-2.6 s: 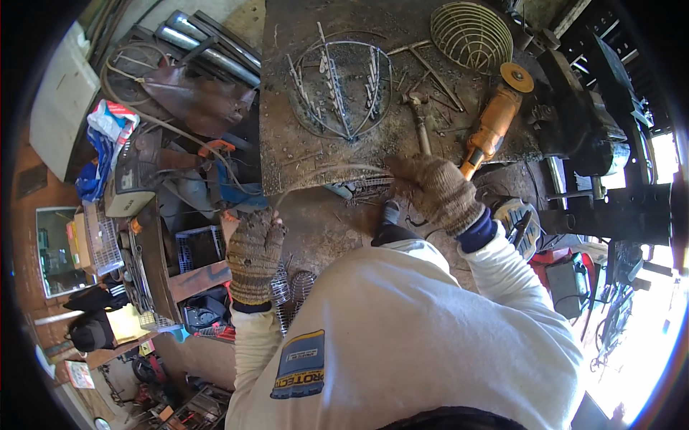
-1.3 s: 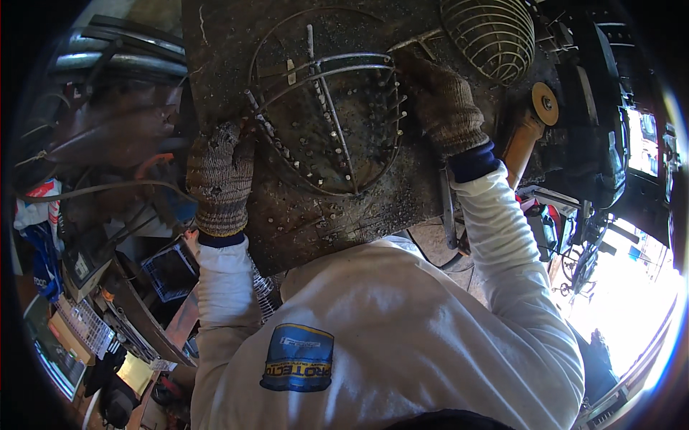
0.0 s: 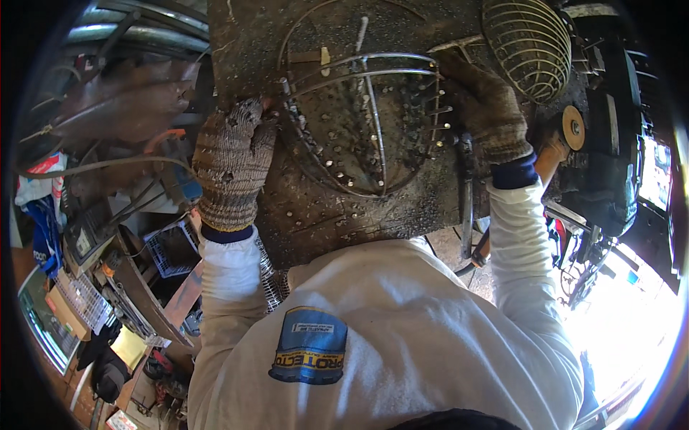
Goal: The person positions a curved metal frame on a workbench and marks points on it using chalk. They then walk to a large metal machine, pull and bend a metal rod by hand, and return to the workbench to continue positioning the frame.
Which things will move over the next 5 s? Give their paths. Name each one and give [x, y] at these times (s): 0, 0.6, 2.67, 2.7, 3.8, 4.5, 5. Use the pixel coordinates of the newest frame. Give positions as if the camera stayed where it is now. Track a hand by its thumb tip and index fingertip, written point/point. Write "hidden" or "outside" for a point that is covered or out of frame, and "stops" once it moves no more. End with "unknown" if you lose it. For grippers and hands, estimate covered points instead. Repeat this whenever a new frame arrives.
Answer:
curved metal rod: [350, 75] [372, 76] outside stops
white chalk piece: [325, 61] [325, 61] [325, 61] [325, 61] [319, 30] hidden hidden
small T-shaped metal gauge: [304, 57] [304, 57] [304, 57] [304, 57] hidden outside [337, 64]
left hand: [268, 123]/[267, 99] [269, 130]/[266, 107] [266, 21]/[251, 14] [273, 27]/[259, 17] [296, 55]/[295, 36] [268, 21]/outside [313, 58]/[302, 31]
right hand: [443, 83]/[440, 61] [443, 82]/[439, 61] [442, 22]/[442, 9] [440, 22]/[441, 9] [335, 28]/[319, 20] [449, 14]/outside [434, 23]/outside

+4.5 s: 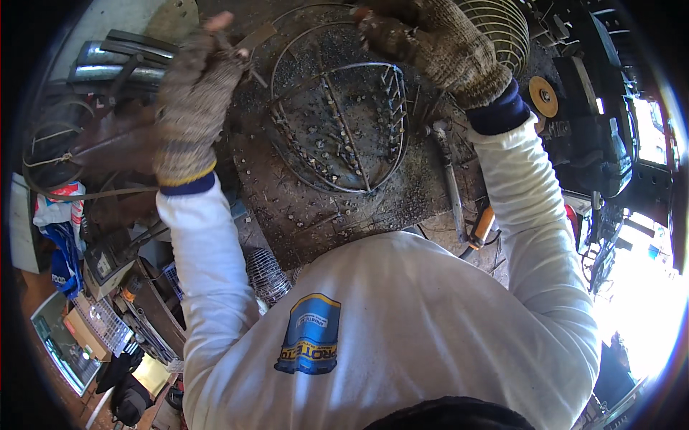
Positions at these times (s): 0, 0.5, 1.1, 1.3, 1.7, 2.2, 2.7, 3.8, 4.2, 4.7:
white chalk piece: hidden hidden [376, 65] [356, 77] [340, 86] [358, 73] [334, 86] [374, 70] [374, 88] [369, 84]
small T-shaped metal gauge: [252, 41] [304, 81] [315, 83] [313, 84] [314, 82] [310, 82] [286, 71] [309, 100] [319, 98] [302, 94]
left hand: [251, 57]/[245, 28] [289, 81]/[279, 61] [298, 82]/[290, 69] [291, 81]/[284, 68] [299, 80]/[285, 70] [289, 76]/[282, 65] [255, 80]/[256, 69] [286, 99]/[278, 84] [296, 95]/[291, 87] [279, 95]/[271, 80]
right hand: [376, 22]/outside [368, 33]/[356, 12] [389, 66]/[380, 45] [375, 79]/[362, 52] [370, 76]/[339, 56] [381, 68]/[351, 41] [363, 73]/[331, 57] [391, 69]/[372, 42] [392, 88]/[372, 61] [385, 86]/[369, 62]

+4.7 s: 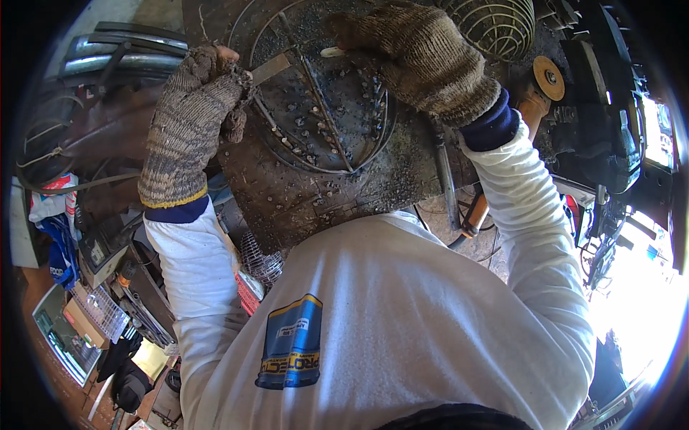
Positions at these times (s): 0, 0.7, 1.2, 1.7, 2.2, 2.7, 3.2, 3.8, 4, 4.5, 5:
white chalk piece: [332, 52] [340, 47] [351, 38] [390, 157] [391, 171] [393, 167] [386, 171] [334, 59] [325, 68] [337, 61] [336, 84]
small T-shaped metal gauge: [268, 70] [291, 72] [287, 71] [256, 158] [301, 193] [310, 189] stops
left hand: [247, 73]/[242, 58] [268, 74]/[265, 62] [265, 75]/[257, 59] [234, 160]/[228, 135] [286, 195]/[281, 172] [294, 188]/[290, 169] [297, 192]/[288, 170] [279, 198]/[284, 192] stops
right hand: [360, 55]/[341, 31] [368, 45]/[349, 20] [374, 41]/[363, 10] [408, 164]/[396, 135] [400, 172]/[394, 145] [401, 170]/[399, 149] [396, 173]/[396, 149] [359, 62]/[333, 25] [349, 70]/[323, 36] [362, 56]/[324, 27] [368, 86]/[339, 51]

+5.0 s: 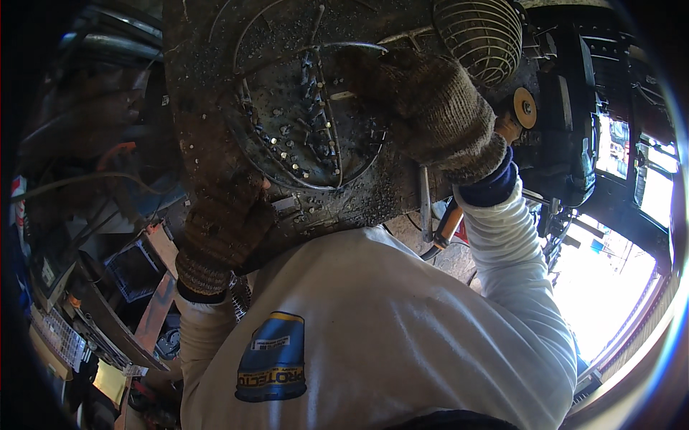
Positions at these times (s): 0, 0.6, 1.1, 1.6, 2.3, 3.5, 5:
white chalk piece: [341, 96] [328, 98] [347, 108] [335, 117] [340, 136] [360, 152] [356, 191]
left hand: [249, 215]/[255, 204] [245, 210]/[252, 203] [249, 213]/[257, 205] [249, 215]/[258, 206] [245, 214]/[258, 202] [252, 216]/[259, 203] [261, 208]/[253, 179]
right hand: [375, 103]/[353, 61] [366, 93]/[336, 65] [379, 111]/[353, 73] [373, 108]/[335, 80] [378, 135]/[345, 100] [392, 145]/[363, 118] [381, 197]/[371, 172]

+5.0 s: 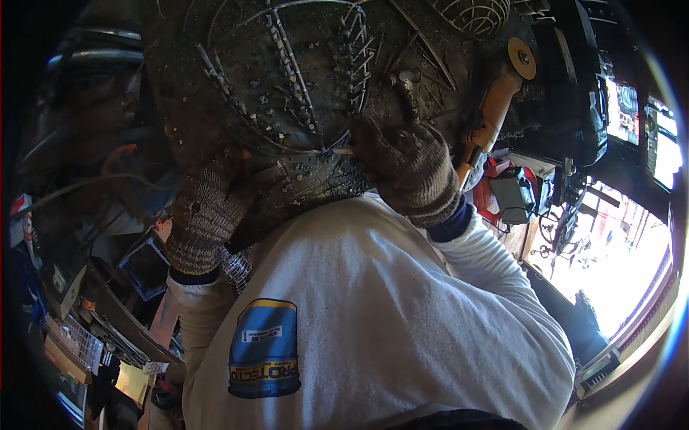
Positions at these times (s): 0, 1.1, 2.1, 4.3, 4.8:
white chalk piece: [342, 152] [333, 143] [380, 129] [377, 145] [377, 145]
small T-shaped metal gauge: [267, 175] [300, 185] stops
left hand: [251, 182]/[241, 154] [249, 178]/[244, 158] [243, 187]/[241, 160] [190, 17]/[178, 9] [175, 30]/[168, 28]
right hand: [372, 157]/[355, 128] [360, 149]/[350, 123] [392, 142]/[392, 109] [405, 165]/[402, 137] [411, 137]/[407, 104]

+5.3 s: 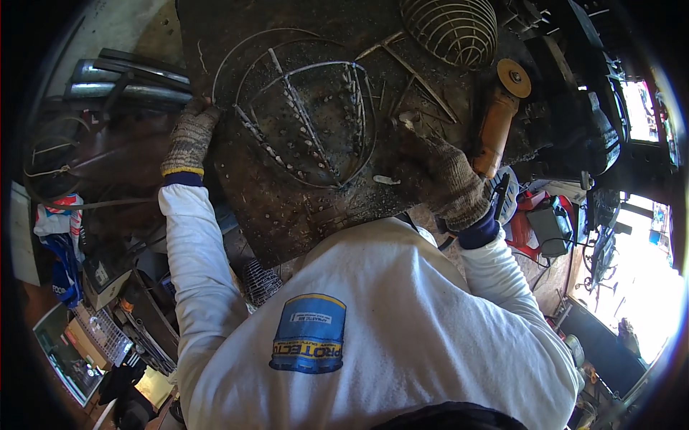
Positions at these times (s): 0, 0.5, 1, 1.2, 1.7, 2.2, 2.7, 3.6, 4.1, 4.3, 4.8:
curved metal rod: [256, 34] [187, 25] [278, 66] [287, 74] [300, 84] [301, 86] [301, 87] [298, 81] [300, 84] [299, 83] [307, 84]
small T-shaped metal gauge: [322, 215] [322, 215] [322, 215] [322, 215] [322, 215] [322, 215] [322, 215] [301, 201] [288, 192] [249, 106] [270, 85]
left hand: [217, 107]/[213, 101] [183, 122]/[181, 110] [217, 145]/[216, 124] [233, 142]/[229, 123] [243, 140]/[237, 127] [239, 143]/[236, 130] [238, 145]/[231, 132] [305, 225]/[286, 203] [280, 198]/[271, 181] [224, 111]/[223, 94] [257, 73]/[255, 68]
right hand: [403, 166]/[395, 138] [414, 136]/[408, 104] [370, 67]/[360, 45] [370, 67]/[362, 46] [369, 79]/[369, 61] [368, 79]/[368, 61] [370, 79]/[369, 59] [389, 88]/[387, 64] [376, 87]/[376, 64] [368, 82]/[367, 63] [366, 75]/[361, 61]

